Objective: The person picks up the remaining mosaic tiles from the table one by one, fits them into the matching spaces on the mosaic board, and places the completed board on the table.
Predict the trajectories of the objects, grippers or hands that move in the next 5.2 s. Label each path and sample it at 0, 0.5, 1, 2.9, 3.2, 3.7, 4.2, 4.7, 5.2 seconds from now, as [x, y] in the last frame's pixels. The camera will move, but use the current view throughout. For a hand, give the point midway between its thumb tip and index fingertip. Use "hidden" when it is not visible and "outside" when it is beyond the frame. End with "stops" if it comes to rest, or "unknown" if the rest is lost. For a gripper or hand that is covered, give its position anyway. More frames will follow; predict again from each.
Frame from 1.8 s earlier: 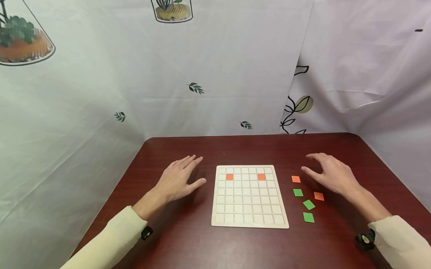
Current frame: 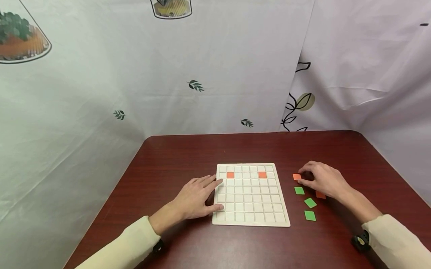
orange square tile: [297, 177] [297, 177] [297, 177] [296, 170] [292, 167] [285, 166] [276, 167] [268, 171] [261, 175]
right hand: [300, 179] [299, 181] [299, 180] [298, 172] [295, 169] [287, 168] [277, 170] [268, 173] [262, 178]

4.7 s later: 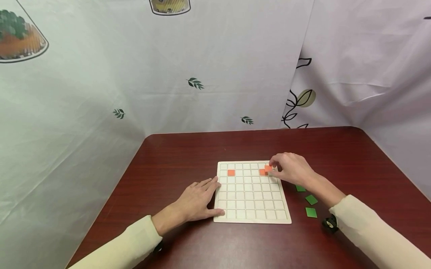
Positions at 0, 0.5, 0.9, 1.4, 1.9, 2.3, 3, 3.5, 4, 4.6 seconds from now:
orange square tile: [269, 169] [262, 173] [259, 176] [257, 179] stops
right hand: [269, 171] [263, 176] [259, 178] [257, 180] [256, 181] [255, 180] [258, 170] [277, 160] [297, 160] [312, 167]

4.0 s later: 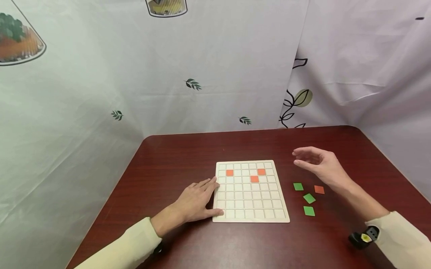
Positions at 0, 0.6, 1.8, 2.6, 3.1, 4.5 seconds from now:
right hand: [294, 159] [309, 166] [299, 182] stops

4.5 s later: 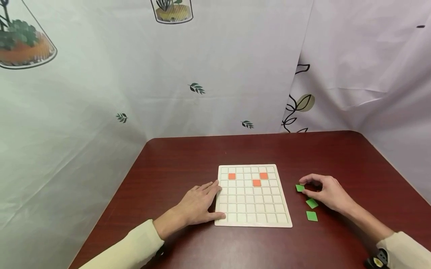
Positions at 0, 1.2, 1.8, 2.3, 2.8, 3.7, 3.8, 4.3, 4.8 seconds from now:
green square tile: [300, 188] [299, 178] [291, 173] [280, 175] [266, 177] [252, 184] [252, 185] [250, 188] [249, 190]
right hand: [301, 190] [300, 180] [292, 175] [280, 176] [266, 178] [251, 186] [250, 187] [248, 189] [247, 191]

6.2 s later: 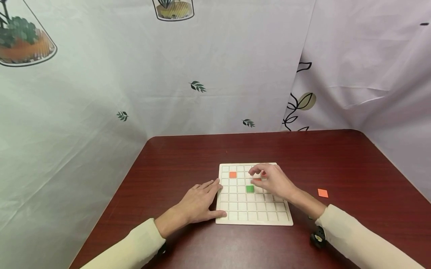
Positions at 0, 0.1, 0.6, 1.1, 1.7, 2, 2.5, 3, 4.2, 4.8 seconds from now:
right hand: [249, 180] [249, 177] [260, 163] [275, 159] [294, 161] [303, 166] [315, 175] [322, 181] [325, 190] [324, 193]

